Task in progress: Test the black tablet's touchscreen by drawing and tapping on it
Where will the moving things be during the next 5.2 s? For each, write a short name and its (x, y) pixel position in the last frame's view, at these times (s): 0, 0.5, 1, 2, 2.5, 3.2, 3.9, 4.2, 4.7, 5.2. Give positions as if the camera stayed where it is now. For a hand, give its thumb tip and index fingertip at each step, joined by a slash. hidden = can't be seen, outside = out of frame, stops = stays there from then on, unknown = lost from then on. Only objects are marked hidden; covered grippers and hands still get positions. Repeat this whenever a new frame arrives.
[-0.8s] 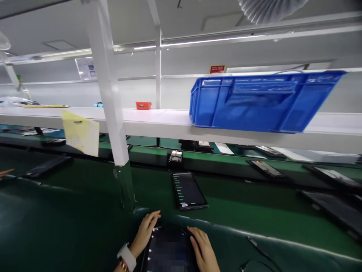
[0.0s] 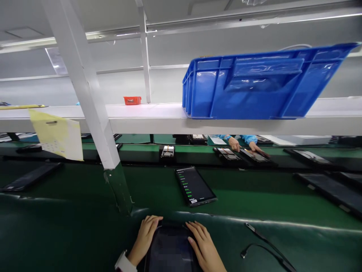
black tablet: (171, 249) (171, 248) (171, 247) (171, 249) (170, 250) (170, 252) (168, 270) (167, 270) stops
left hand: (157, 219)/(163, 219) (157, 219)/(163, 219) (157, 220)/(162, 219) (155, 224)/(163, 219) (154, 225)/(163, 218) (154, 223)/(162, 219) (152, 226)/(163, 219) stops
right hand: (190, 236)/(185, 224) (192, 236)/(188, 221) (191, 237)/(187, 221) (191, 237)/(187, 221) (191, 236)/(187, 222) (191, 236)/(187, 221) outside/(167, 266) outside/(158, 267) outside/(161, 264) outside/(185, 234)

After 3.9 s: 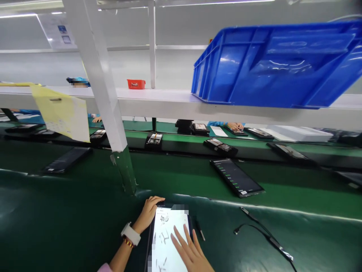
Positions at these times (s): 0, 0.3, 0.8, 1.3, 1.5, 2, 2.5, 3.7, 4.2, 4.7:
black tablet: (170, 240) (170, 240) (170, 240) (171, 238) (171, 238) (171, 236) stops
right hand: outside/(170, 237) outside/(162, 237) outside/(164, 235) (178, 247)/(188, 212) (187, 235)/(194, 208) (184, 250)/(192, 210) (192, 237)/(194, 211) (191, 239)/(194, 212) unknown

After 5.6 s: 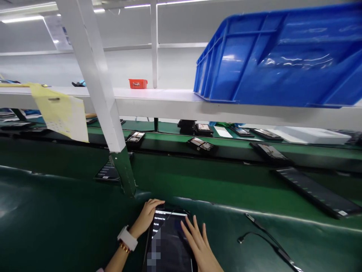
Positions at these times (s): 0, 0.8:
right hand: (179, 265)/(182, 223) (174, 222)/(171, 204)

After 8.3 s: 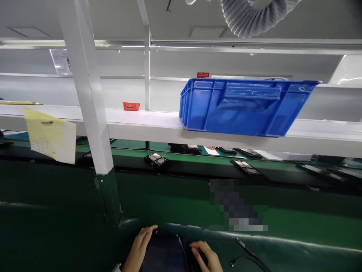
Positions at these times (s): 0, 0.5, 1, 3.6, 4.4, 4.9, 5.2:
black tablet: (164, 253) (165, 251) (164, 248) (164, 245) outside outside outside

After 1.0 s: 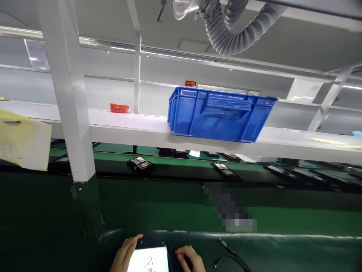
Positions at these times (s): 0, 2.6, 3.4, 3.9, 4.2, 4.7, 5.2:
black tablet: (149, 258) (148, 255) outside outside outside outside outside
right hand: (180, 254)/(175, 255) (181, 254)/(175, 256) outside outside/(176, 257) outside/(177, 246) (172, 271)/(171, 246) outside/(172, 249)

